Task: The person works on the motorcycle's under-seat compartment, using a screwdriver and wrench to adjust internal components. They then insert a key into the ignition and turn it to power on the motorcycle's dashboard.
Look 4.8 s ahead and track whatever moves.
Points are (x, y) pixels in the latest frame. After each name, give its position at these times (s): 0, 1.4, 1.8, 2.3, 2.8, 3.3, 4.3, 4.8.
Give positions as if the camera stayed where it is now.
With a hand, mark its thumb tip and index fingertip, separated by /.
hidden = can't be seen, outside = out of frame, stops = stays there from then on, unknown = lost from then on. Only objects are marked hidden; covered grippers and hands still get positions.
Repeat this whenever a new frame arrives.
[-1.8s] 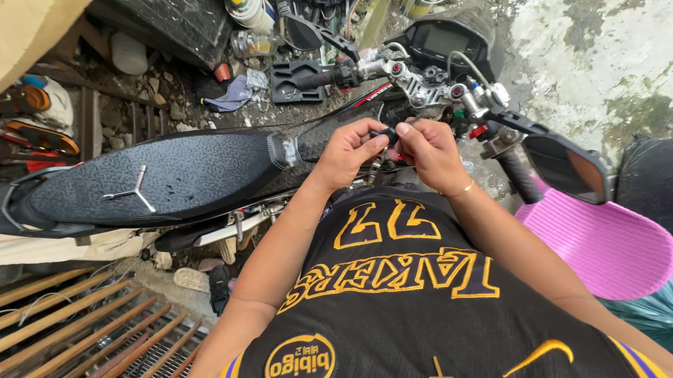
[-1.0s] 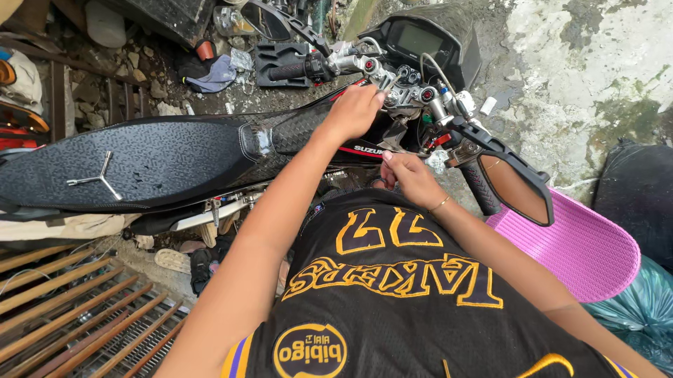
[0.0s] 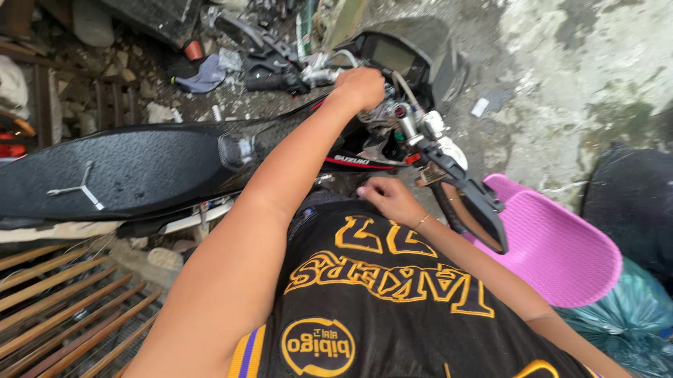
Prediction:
motorcycle key with black head: (386, 89) (382, 103) (382, 103) (377, 95) (377, 87) (375, 90) (371, 95) (371, 95)
left hand: (380, 86)/(372, 90) (330, 151)/(329, 133) (346, 142)/(346, 124) (390, 104)/(381, 91) (385, 98)/(388, 83) (352, 96)/(352, 78) (303, 68)/(303, 85) (299, 77)/(303, 79)
right hand: (359, 190)/(369, 199) (365, 166)/(366, 184) (346, 172)/(351, 160) (363, 201)/(368, 197) (346, 187)/(351, 182) (347, 185)/(351, 180) (332, 194)/(337, 189) (331, 193)/(336, 188)

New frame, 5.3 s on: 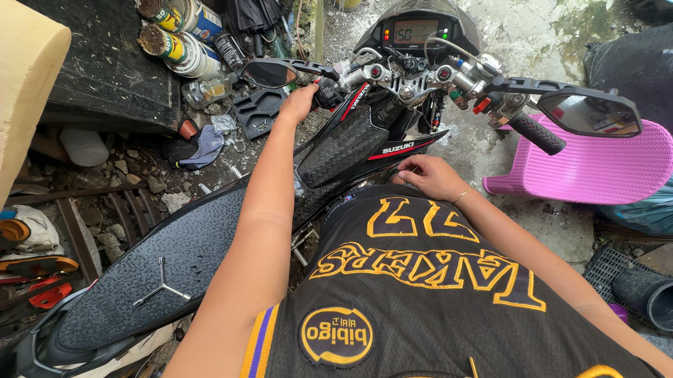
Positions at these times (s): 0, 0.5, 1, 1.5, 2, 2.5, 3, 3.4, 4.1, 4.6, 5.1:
left hand: (313, 86)/(316, 100) (324, 86)/(316, 99) (319, 81)/(319, 97) (312, 78)/(313, 93) (313, 84)/(313, 97) (324, 90)/(314, 99) (331, 98)/(313, 98) (311, 78)/(312, 94) (322, 84)/(313, 103) (327, 91)/(308, 84) (402, 75)/(407, 74)
right hand: (403, 174)/(403, 169) (404, 175)/(403, 169) (405, 176)/(405, 171) (404, 175)/(403, 169) (406, 177)/(407, 172) (404, 177)/(405, 172) (403, 178)/(403, 172) (404, 178)/(403, 173) (402, 177)/(402, 172) (406, 175)/(406, 170) (414, 163)/(413, 158)

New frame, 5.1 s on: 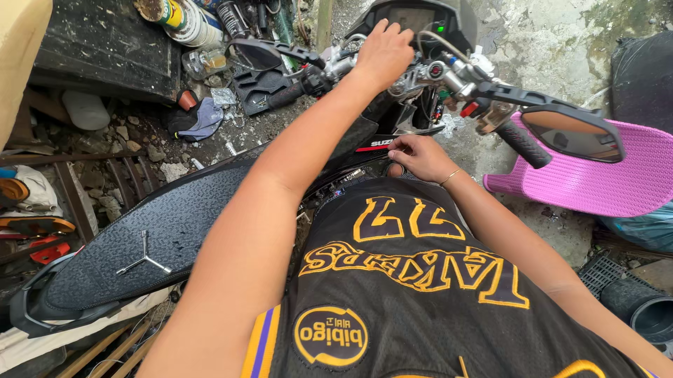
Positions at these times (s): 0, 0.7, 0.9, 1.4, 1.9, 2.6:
left hand: (392, 61)/(397, 60) (375, 121)/(367, 125) (345, 161)/(347, 143) (359, 149)/(367, 111) (328, 124)/(338, 97) (506, 170)/(507, 58)
right hand: (392, 155)/(393, 150) (393, 150)/(407, 158) (381, 162)/(379, 159) (343, 181)/(328, 158) (333, 186)/(322, 152) (581, 231)/(610, 190)

